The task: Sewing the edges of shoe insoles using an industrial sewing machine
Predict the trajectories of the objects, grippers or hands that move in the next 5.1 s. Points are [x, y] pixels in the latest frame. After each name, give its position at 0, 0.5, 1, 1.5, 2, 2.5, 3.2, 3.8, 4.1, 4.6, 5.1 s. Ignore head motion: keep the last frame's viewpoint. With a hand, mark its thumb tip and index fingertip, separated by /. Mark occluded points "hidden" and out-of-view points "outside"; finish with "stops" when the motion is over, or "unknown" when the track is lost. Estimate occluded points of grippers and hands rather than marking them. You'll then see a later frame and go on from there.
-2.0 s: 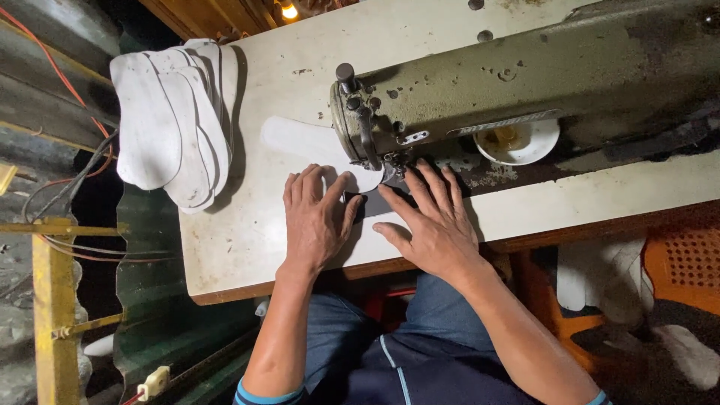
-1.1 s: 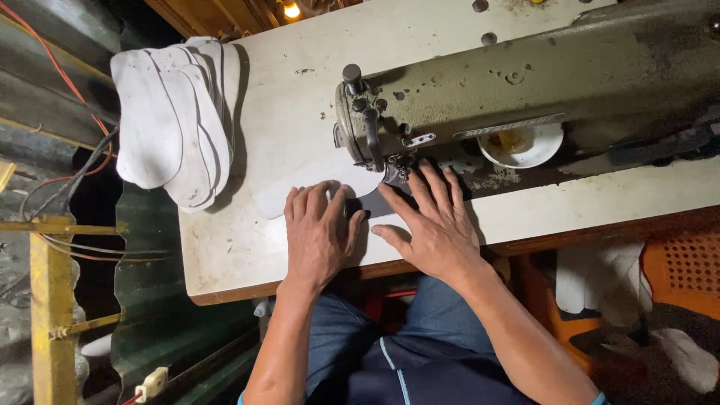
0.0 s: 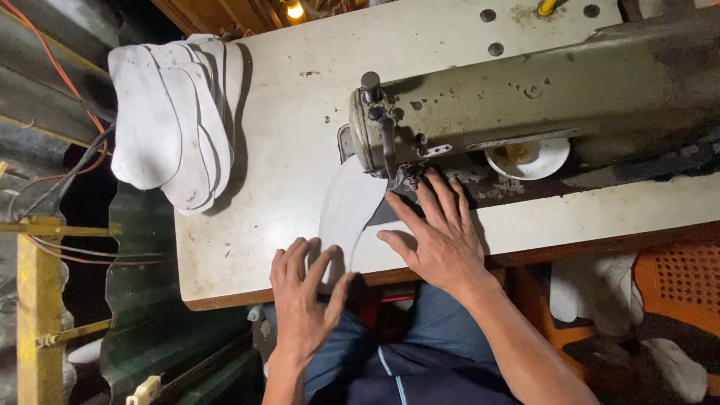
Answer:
white shoe insole: [347, 216] [356, 221] [356, 214] [364, 206] [370, 195] [370, 191] [370, 188] [371, 182] [370, 178] [365, 165] [362, 154]
left hand: [351, 275]/[334, 250] [365, 298]/[350, 264] [366, 289]/[354, 261] [390, 278]/[378, 253] [404, 266]/[388, 243] [399, 256]/[383, 231] [397, 247]/[383, 220] [387, 236]/[376, 211] [379, 232]/[374, 205] [381, 224]/[368, 194] [376, 216]/[359, 177]
right hand: [382, 237]/[388, 193] [383, 235]/[386, 194] [382, 234]/[385, 193] [386, 225]/[391, 196] [396, 222]/[395, 196] [394, 223]/[394, 196] [391, 222]/[395, 197] [392, 222]/[397, 198] [404, 217]/[398, 199] [398, 221]/[395, 206] [394, 223]/[392, 201]

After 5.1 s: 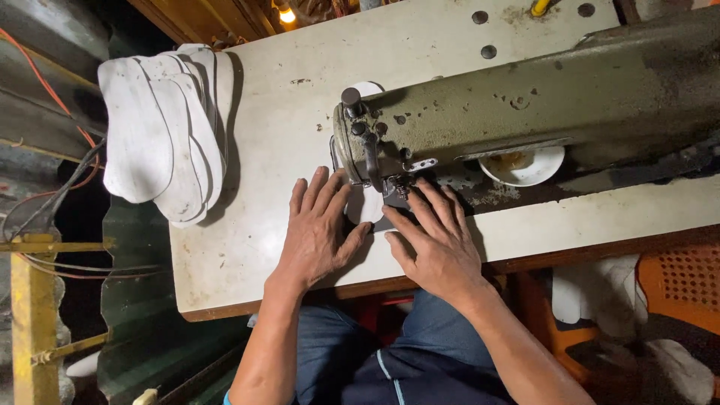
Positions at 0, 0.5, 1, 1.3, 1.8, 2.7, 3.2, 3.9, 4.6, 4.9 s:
white shoe insole: [354, 163] [345, 156] [337, 148] [331, 146] [320, 156] [307, 213] [321, 230] [363, 243] [373, 237] [395, 287]
left hand: [369, 226]/[352, 186] [371, 218]/[354, 178] [369, 218]/[352, 176] [368, 218]/[352, 179] [365, 219]/[353, 187] [379, 237]/[363, 204] [379, 253]/[372, 225] [385, 308]/[374, 280] [372, 295]/[378, 268] [384, 340]/[389, 314]
right hand: [387, 233]/[385, 211] [390, 233]/[384, 208] [389, 228]/[380, 204] [389, 228]/[381, 204] [390, 228]/[382, 202] [391, 228]/[383, 202] [389, 228]/[384, 202] [395, 228]/[392, 205] [400, 229]/[398, 209] [411, 229]/[404, 211]

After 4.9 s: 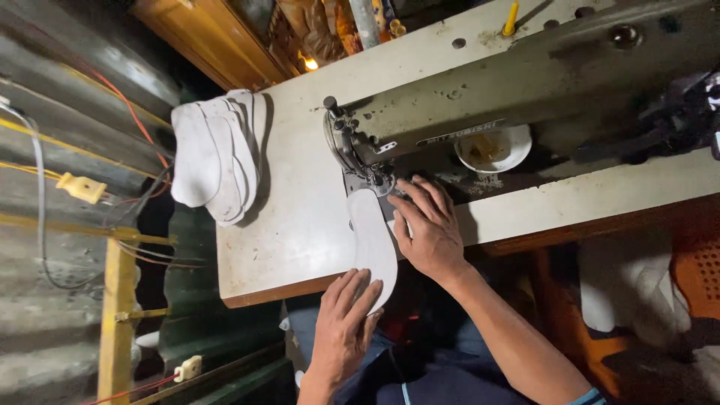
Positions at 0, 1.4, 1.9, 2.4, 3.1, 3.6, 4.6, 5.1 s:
white shoe insole: [374, 247] [302, 204] stops
small yellowish oil applicator: [484, 146] hidden hidden hidden [410, 184] [402, 188] stops
left hand: [379, 309]/[380, 282] [334, 246]/[310, 222] unknown
right hand: [398, 212]/[391, 198] [486, 157]/[505, 168] [473, 158]/[487, 165] [466, 164]/[486, 165] [408, 194]/[422, 177] [397, 194]/[412, 184] [397, 195]/[414, 183] [395, 192]/[414, 192]

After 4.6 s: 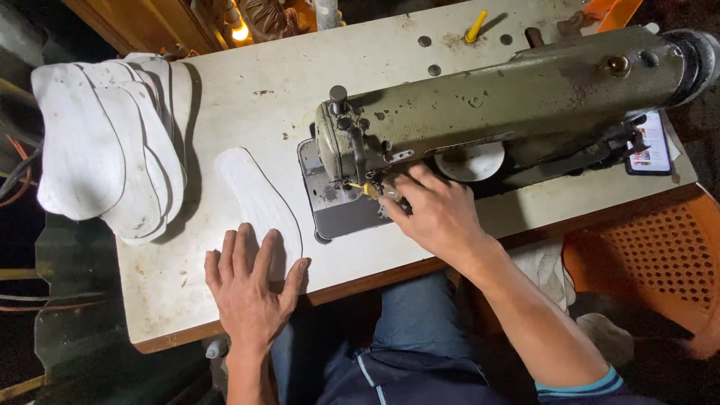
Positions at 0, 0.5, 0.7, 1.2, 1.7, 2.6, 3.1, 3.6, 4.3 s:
white shoe insole: [263, 213] [263, 213] [263, 213] [263, 213] [263, 213] [263, 213] [275, 225] [209, 180] [148, 137]
small yellowish oil applicator: [384, 194] [384, 194] [381, 192] [417, 178] [480, 158] stops
left hand: [304, 261]/[275, 235] [305, 262]/[275, 234] [305, 262]/[275, 234] [306, 262]/[275, 235] [309, 265]/[282, 235] [319, 263]/[286, 240] [303, 263]/[288, 243] [152, 229]/[164, 239] [235, 230]/[192, 224]
right hand: [383, 201]/[397, 187] [377, 197]/[394, 197] [378, 200]/[402, 206] [416, 192]/[427, 174] [472, 168]/[492, 161] [600, 352]/[617, 364] [604, 362]/[607, 365] [529, 306]/[537, 305] [512, 298]/[540, 302]

